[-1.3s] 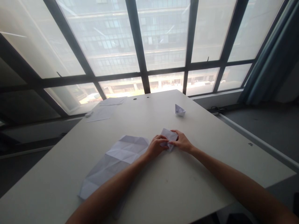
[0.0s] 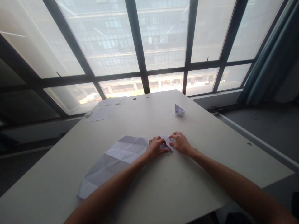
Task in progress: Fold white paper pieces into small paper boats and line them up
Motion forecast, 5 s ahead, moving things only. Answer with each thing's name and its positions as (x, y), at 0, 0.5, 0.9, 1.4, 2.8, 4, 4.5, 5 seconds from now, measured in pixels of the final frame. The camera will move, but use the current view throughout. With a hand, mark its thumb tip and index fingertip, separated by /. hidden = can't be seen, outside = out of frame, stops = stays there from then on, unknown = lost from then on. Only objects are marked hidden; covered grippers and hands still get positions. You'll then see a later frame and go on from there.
left hand: (169, 150)/(166, 145) (168, 150)/(167, 143) (167, 145)/(167, 145) (168, 146)/(169, 144) (164, 144)/(167, 139) (167, 149)/(171, 146) (162, 139)/(165, 133) (163, 141)/(166, 137)
right hand: (171, 143)/(169, 138) (171, 143)/(170, 138) (170, 143)/(170, 138) (170, 143)/(170, 138) (168, 146)/(169, 138) (175, 148)/(170, 142) (172, 138)/(172, 141) (170, 142)/(167, 139)

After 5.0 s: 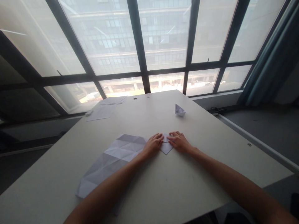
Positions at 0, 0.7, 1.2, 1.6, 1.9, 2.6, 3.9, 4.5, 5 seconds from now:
white folded paper boat: (166, 145) (165, 137) (166, 135) (166, 138) (166, 136) (166, 139) (165, 140) (164, 135) (167, 145)
left hand: (163, 141)/(166, 137) (163, 140)/(163, 131) (160, 136)/(163, 135) (162, 141)/(165, 141) (161, 139)/(164, 131) (165, 144)/(164, 142) (163, 137)/(163, 133) (168, 141)/(166, 138) (167, 140)/(165, 146)
right hand: (170, 142)/(167, 139) (170, 138)/(171, 140) (171, 135)/(171, 137) (172, 140)/(170, 141) (171, 138)/(169, 133) (168, 143)/(166, 138) (169, 140)/(164, 134) (166, 142)/(167, 142) (167, 137)/(170, 143)

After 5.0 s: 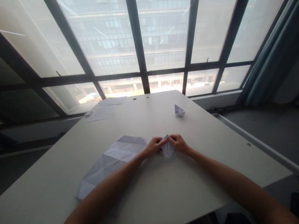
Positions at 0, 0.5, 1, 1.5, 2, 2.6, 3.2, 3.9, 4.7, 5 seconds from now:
white folded paper boat: (167, 145) (167, 147) (167, 135) (165, 131) (163, 135) (163, 134) (150, 129) (164, 132) (162, 139) (163, 141)
left hand: (167, 141)/(165, 146) (166, 138)/(161, 146) (156, 131)/(158, 133) (157, 132)/(155, 129) (161, 135)/(161, 132) (153, 129)/(154, 129) (154, 129)/(152, 128) (148, 127)/(151, 126) (165, 139)/(157, 129) (162, 141)/(164, 130)
right hand: (167, 138)/(170, 143) (168, 137)/(173, 144) (178, 128)/(179, 135) (179, 127)/(178, 130) (166, 137)/(167, 141) (165, 137)/(167, 141) (169, 136)/(168, 138) (167, 138)/(169, 140) (166, 141)/(164, 141) (167, 141)/(168, 133)

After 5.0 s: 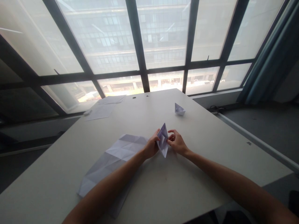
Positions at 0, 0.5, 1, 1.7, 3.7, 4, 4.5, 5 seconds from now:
white folded paper boat: (163, 140) (165, 138) (164, 142) (165, 139) (170, 114) stops
creased white paper sheet: (113, 161) (113, 161) (113, 161) (113, 161) (113, 161) (113, 161) (120, 175) (142, 159)
left hand: (162, 140)/(164, 129) (164, 137)/(164, 139) (165, 138)/(166, 138) (165, 138)/(166, 137) (158, 134)/(160, 131) (162, 134)/(165, 138) (131, 131)/(133, 136) (139, 140)/(144, 136)
right hand: (167, 139)/(168, 132) (168, 137)/(171, 138) (168, 138)/(170, 138) (171, 139)/(168, 133) (169, 110)/(171, 109) (170, 111)/(171, 116) (143, 143)/(143, 143) (157, 128)/(159, 128)

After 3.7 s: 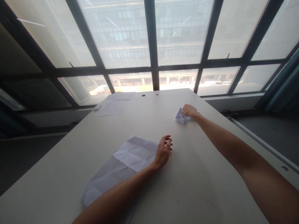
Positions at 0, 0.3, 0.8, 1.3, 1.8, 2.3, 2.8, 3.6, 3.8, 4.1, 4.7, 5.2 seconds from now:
creased white paper sheet: (121, 166) (121, 166) (128, 184) (153, 170) (187, 167) (185, 167) (185, 164) (187, 155) (187, 159) (184, 160) (186, 155) (187, 153)
creased white paper sheet: hidden hidden hidden outside (139, 182) (127, 185) stops
left hand: (169, 140)/(171, 137) (175, 142)/(178, 146) (141, 133)/(142, 139) (150, 146)/(155, 142) (146, 172)/(153, 154) (175, 168)/(181, 143) (175, 156)/(176, 146) (169, 141)/(168, 132) (179, 155)/(182, 146) (183, 163)/(183, 146) unknown
right hand: (181, 113)/(183, 112) (184, 116)/(185, 120) (152, 148)/(152, 147) (169, 133)/(170, 133) (192, 136)/(191, 136) (187, 133)/(185, 128) (189, 157)/(184, 147) (195, 141)/(194, 140) (192, 143)/(196, 133) (184, 153)/(181, 141) (199, 140)/(198, 138) (197, 149)/(196, 141)

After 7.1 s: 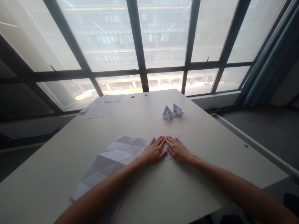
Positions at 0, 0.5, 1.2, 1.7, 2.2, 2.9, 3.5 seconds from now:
left hand: (168, 152)/(168, 139) (167, 152)/(169, 141) (163, 148)/(167, 139) (166, 149)/(167, 138) (158, 142)/(156, 129) (168, 149)/(171, 143) (168, 152)/(168, 139)
right hand: (168, 149)/(165, 139) (178, 138)/(178, 130) (168, 154)/(164, 143) (168, 148)/(164, 138) (172, 147)/(167, 138) (171, 147)/(169, 145) (169, 147)/(166, 138)

